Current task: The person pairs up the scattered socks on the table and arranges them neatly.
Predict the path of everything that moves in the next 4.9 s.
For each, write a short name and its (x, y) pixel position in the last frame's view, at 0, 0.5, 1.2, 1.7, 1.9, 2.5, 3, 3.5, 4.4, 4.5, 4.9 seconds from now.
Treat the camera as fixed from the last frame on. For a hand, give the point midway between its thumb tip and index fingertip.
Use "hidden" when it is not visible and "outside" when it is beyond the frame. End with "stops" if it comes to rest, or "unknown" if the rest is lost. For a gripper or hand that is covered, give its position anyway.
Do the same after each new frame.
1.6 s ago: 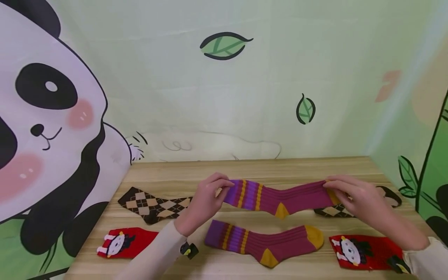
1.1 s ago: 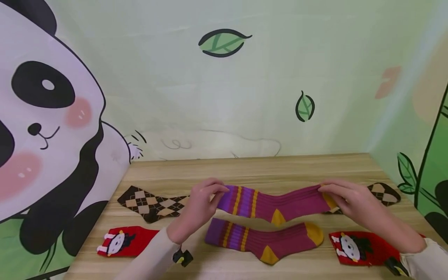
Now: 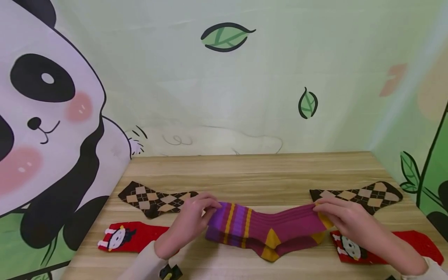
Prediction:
purple striped sock with yellow heel and toe: (271, 225) (269, 230) (268, 234) stops
purple striped sock with yellow heel and toe: (267, 249) (267, 249) (267, 249) (267, 249) (267, 249) (267, 249) (267, 249) (267, 249) (267, 249) (267, 249) (260, 258)
left hand: (217, 203) (215, 208) (215, 213) (217, 213) (217, 214) (218, 215) (218, 215) (218, 215) (234, 227) (235, 230) (235, 233)
right hand: (309, 208) (306, 214) (305, 219) (301, 219) (300, 219) (299, 220) (299, 223) (299, 223) (281, 226) (279, 229) (279, 238)

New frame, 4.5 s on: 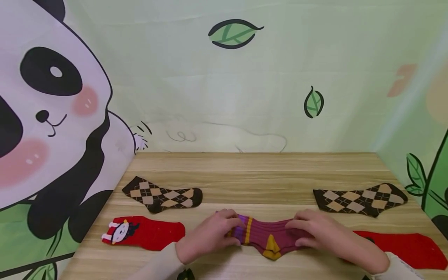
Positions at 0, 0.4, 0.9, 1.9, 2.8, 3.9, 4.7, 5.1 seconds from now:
purple striped sock with yellow heel and toe: (270, 234) (270, 234) (270, 234) (264, 215) (259, 192) (256, 168) (256, 164) (256, 164)
purple striped sock with yellow heel and toe: (271, 257) (270, 256) (271, 256) (266, 234) (261, 207) (258, 180) (258, 175) hidden
left hand: (238, 228) (238, 231) (238, 231) (234, 211) (232, 191) (227, 177) stops
right hand: (282, 228) (281, 236) (281, 236) (274, 217) (271, 192) (266, 174) stops

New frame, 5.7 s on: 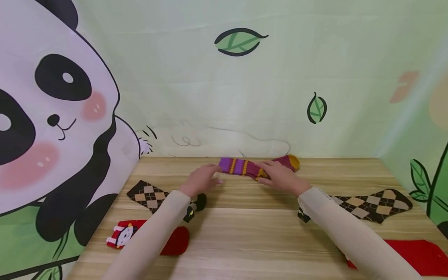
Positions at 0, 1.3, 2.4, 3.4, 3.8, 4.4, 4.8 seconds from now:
brown argyle sock: (154, 197) (154, 197) (154, 197) (165, 200) stops
left hand: (220, 174) (170, 175) (157, 183) (156, 185) (155, 186) (153, 189) (148, 182)
right hand: (252, 170) (205, 179) (194, 192) (191, 197) stops

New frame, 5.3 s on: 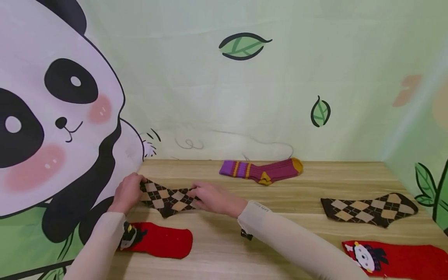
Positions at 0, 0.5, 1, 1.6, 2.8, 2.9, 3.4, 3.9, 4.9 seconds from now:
brown argyle sock: (167, 199) (168, 195) (170, 193) (173, 191) (183, 190) (185, 190) (194, 190) (204, 193) (227, 201)
left hand: (146, 181) (146, 179) (146, 178) (147, 177) (152, 174) (154, 174) (161, 174) (168, 175) (189, 182)
right hand: (191, 195) (191, 190) (194, 188) (200, 185) (213, 181) (216, 180) (227, 180) (237, 183) (260, 190)

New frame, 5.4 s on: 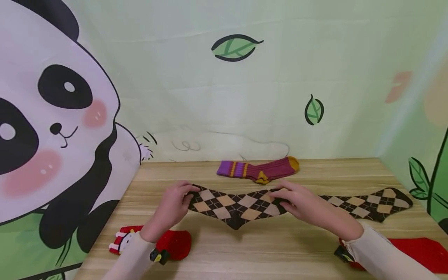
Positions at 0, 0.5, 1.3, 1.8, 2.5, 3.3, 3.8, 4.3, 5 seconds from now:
brown argyle sock: (237, 207) (247, 215) (260, 232) (264, 238) (264, 241) (265, 241) (265, 242) (277, 246) (277, 246)
left hand: (196, 189) (205, 196) (217, 208) (220, 216) (221, 221) (222, 224) (222, 224) (224, 225) (258, 205)
right hand: (268, 195) (278, 202) (288, 216) (292, 224) (292, 228) (293, 228) (293, 227) (297, 222) (319, 200)

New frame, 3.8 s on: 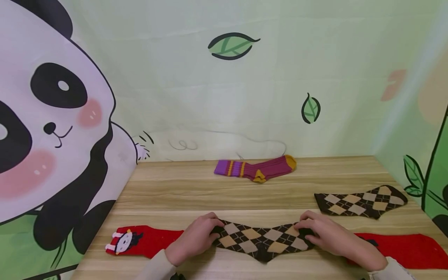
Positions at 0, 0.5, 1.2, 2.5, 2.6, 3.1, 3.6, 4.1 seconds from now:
brown argyle sock: (262, 240) (274, 244) stops
left hand: (220, 223) (222, 224) (256, 203) (312, 183) (314, 184) (318, 186) (321, 191) (321, 198)
right hand: (290, 226) (294, 220) (316, 198) (347, 170) (349, 170) (353, 171) (359, 178) (361, 184)

